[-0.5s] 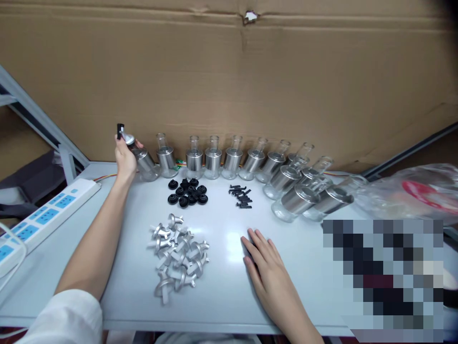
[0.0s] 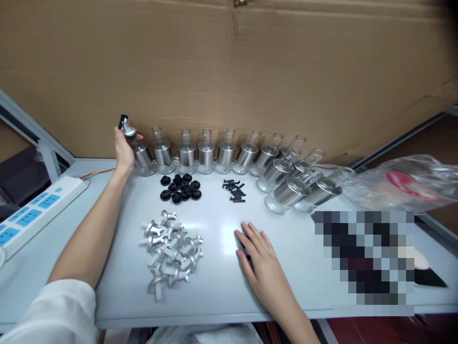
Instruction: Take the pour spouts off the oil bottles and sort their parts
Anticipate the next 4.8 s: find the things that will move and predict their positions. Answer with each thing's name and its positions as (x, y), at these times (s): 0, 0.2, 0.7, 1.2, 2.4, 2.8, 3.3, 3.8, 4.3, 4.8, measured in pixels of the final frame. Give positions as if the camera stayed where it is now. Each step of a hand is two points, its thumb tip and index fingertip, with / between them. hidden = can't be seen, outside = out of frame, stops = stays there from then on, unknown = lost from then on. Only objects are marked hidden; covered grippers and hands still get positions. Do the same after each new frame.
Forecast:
steel-sleeved glass oil bottle without spout: (162, 154) (162, 154) (162, 154) (164, 155) (166, 150) (200, 182) (212, 197) (208, 197) stops
left hand: (101, 125)/(133, 134) (97, 129)/(104, 130) (225, 236)/(228, 234) (165, 142)/(164, 117) (163, 138)/(164, 118) (199, 168)/(207, 139) (210, 193)/(221, 183) unknown
right hand: (239, 250)/(234, 232) (239, 254)/(241, 225) (248, 243)/(245, 239) (245, 242)/(242, 242) (255, 244)/(246, 242) (253, 239)/(245, 240) (252, 241)/(245, 242) (258, 238)/(248, 236) (258, 241)/(248, 235) (263, 248)/(258, 242)

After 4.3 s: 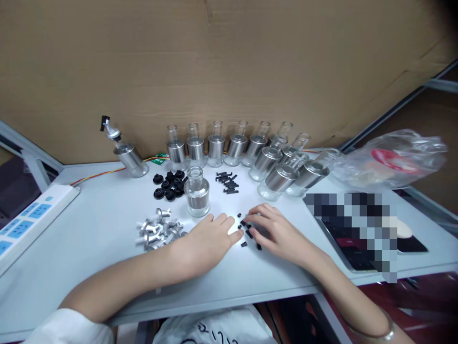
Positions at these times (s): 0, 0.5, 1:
left hand: (226, 239)/(237, 235) (235, 227)/(245, 224) (230, 219)/(242, 217)
right hand: (252, 228)/(242, 224) (256, 234)/(252, 230) (263, 236)/(251, 233)

